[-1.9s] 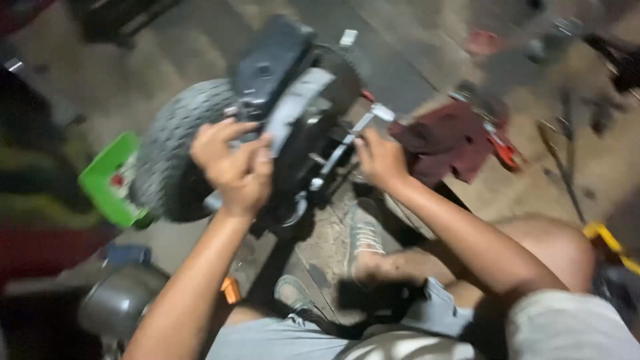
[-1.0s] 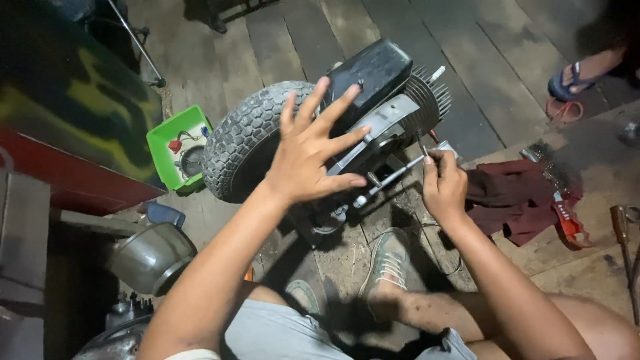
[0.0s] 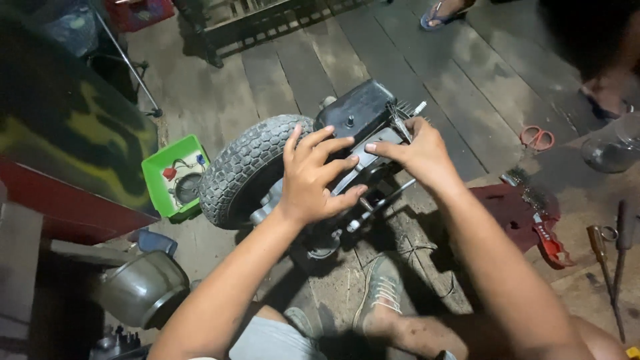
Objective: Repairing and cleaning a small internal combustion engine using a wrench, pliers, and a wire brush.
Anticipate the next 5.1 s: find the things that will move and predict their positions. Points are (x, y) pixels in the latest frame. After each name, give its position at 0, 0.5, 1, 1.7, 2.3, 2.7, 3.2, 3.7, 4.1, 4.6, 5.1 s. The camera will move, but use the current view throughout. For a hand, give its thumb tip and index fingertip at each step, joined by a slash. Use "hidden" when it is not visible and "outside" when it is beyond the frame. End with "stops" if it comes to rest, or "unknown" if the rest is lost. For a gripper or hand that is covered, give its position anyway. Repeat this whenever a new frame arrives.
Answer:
wire brush with red handle: (537, 218) (537, 218) (537, 218) (537, 218) (537, 218) (537, 218) (537, 218) (537, 218) (528, 205) (538, 175) (390, 133)
thin flat metal tool: (399, 123) (389, 121) (386, 128) (389, 126) (437, 150) (470, 186) (502, 221) stops
left hand: (370, 189)/(356, 163) (371, 187)/(357, 165) (373, 187)/(362, 161) (376, 189)/(367, 156) (388, 200)/(377, 144) (388, 203)/(385, 146) (379, 203)/(380, 148) (377, 196)/(378, 150) (376, 193)/(376, 146) (328, 166)/(322, 131) (310, 177)/(303, 122)
right hand: (371, 150)/(399, 136) (366, 150)/(396, 152) (349, 164)/(389, 138) (365, 148)/(388, 144) (438, 130)/(436, 152) (502, 212)/(515, 213) (638, 237)/(637, 245) (601, 257)/(629, 267) (529, 235)/(550, 239) (565, 189)/(586, 201) (417, 100)/(436, 111)

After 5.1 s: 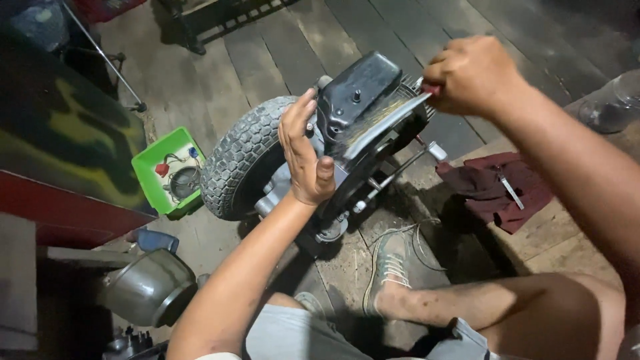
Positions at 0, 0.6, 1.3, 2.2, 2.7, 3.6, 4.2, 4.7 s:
wire brush with red handle: (410, 105) (403, 123) (404, 96) (386, 101) (394, 86) (382, 109) (394, 88) (381, 100)
left hand: (328, 158)/(314, 101) (324, 160)/(314, 105) (355, 134)/(348, 119) (336, 151)/(324, 100) (341, 156)/(326, 102) (347, 170)/(330, 107) (324, 154)/(320, 100) (317, 159)/(316, 105)
right hand: (425, 71)/(444, 82) (416, 94)/(431, 101) (411, 97)/(417, 78) (390, 77)/(399, 82) (405, 61)/(418, 74) (381, 89)/(393, 92) (407, 64)/(419, 85) (393, 78)/(405, 90)

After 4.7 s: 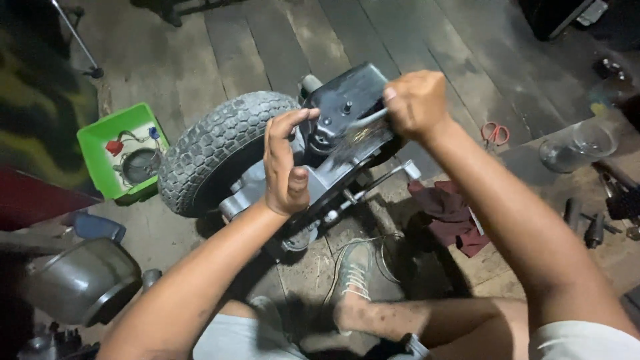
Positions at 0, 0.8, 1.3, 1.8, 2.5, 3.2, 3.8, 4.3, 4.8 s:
wire brush with red handle: (379, 117) (393, 101) (380, 112) (367, 122) (391, 106) (384, 103) (368, 127) (387, 106) (384, 121)
left hand: (304, 174)/(309, 111) (295, 147)/(314, 108) (345, 173)/(312, 157) (337, 172)/(298, 170) (326, 172)/(305, 150) (307, 187)/(300, 152) (322, 159)/(319, 113) (321, 164)/(321, 123) (318, 160)/(313, 120)
right hand: (390, 93)/(399, 107) (405, 80)/(412, 97) (393, 88)/(403, 102) (382, 93)/(392, 115) (402, 86)/(405, 99) (397, 84)/(405, 102) (381, 103)/(386, 108) (403, 86)/(406, 104) (397, 94)/(398, 101)

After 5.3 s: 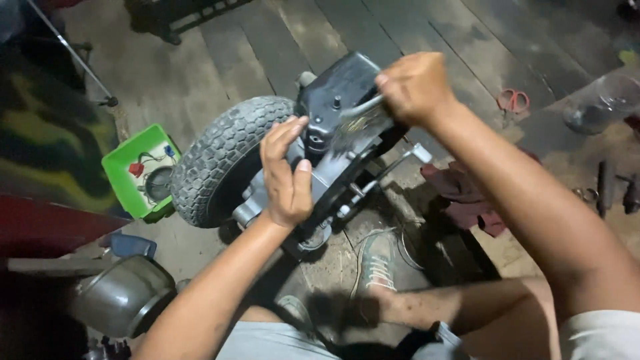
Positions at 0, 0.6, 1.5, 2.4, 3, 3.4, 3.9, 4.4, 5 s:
wire brush with red handle: (373, 104) (364, 125) (353, 122) (359, 127) (347, 147) (352, 135) (389, 216) (329, 233) (328, 231)
left hand: (308, 165)/(299, 127) (303, 159)/(304, 129) (307, 159)/(308, 132) (308, 162)/(323, 144) (309, 167)/(322, 143) (308, 164)/(322, 145) (306, 163)/(322, 150) (305, 163)/(323, 158) (307, 164)/(324, 162)
right hand: (382, 77)/(395, 99) (370, 96)/(384, 105) (362, 96)/(373, 103) (367, 103)/(378, 109) (354, 121)/(368, 129) (360, 106)/(371, 118) (382, 216)/(377, 224) (320, 236)/(320, 244) (325, 243)/(334, 236)

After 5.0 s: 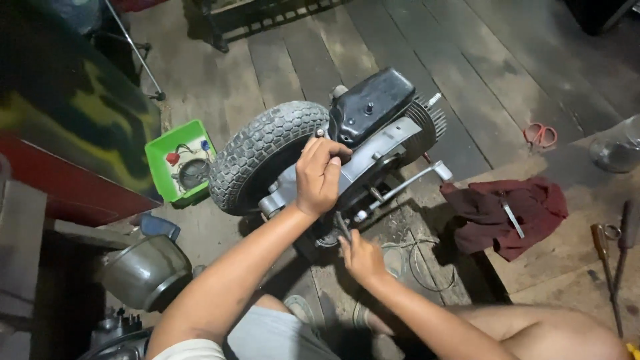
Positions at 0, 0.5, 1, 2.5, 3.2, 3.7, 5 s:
wire brush with red handle: (345, 230) (351, 224) (351, 229) (407, 186) (376, 183) (367, 183) (350, 200)
left hand: (335, 155)/(350, 156) (333, 155)/(349, 156) (333, 157)/(349, 156) (330, 156)/(346, 155) (329, 155)/(345, 151) (326, 156)/(346, 153) (349, 209)/(361, 161)
right hand: (342, 240)/(351, 235) (352, 235)/(360, 237) (354, 240)/(363, 241) (415, 185)/(406, 177) (374, 206)/(371, 189) (353, 186)/(355, 183) (366, 155)/(362, 180)

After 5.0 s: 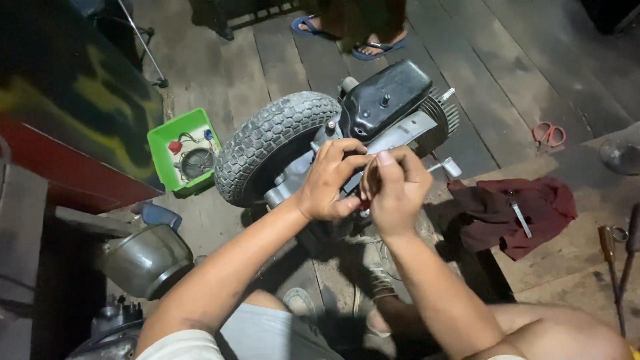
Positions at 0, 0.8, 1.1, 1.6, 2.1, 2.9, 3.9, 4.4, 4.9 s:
wire brush with red handle: (366, 198) (374, 203) (386, 200) (383, 196) (379, 193) (384, 198) (371, 202) (373, 209) (387, 205)
left hand: (363, 208)/(376, 157) (357, 153)/(376, 161) (351, 148)/(372, 155) (352, 150)/(374, 158) (347, 157)/(377, 159) (348, 157)/(373, 138) (346, 155)/(371, 145) (348, 154)/(373, 146) (351, 154)/(373, 147)
right hand: (385, 152)/(379, 178) (403, 192)/(399, 202) (377, 203)/(389, 209) (382, 192)/(386, 199) (392, 181)/(394, 188) (414, 189)/(416, 201) (375, 196)/(370, 216) (364, 212)/(367, 215) (420, 187)/(409, 201)

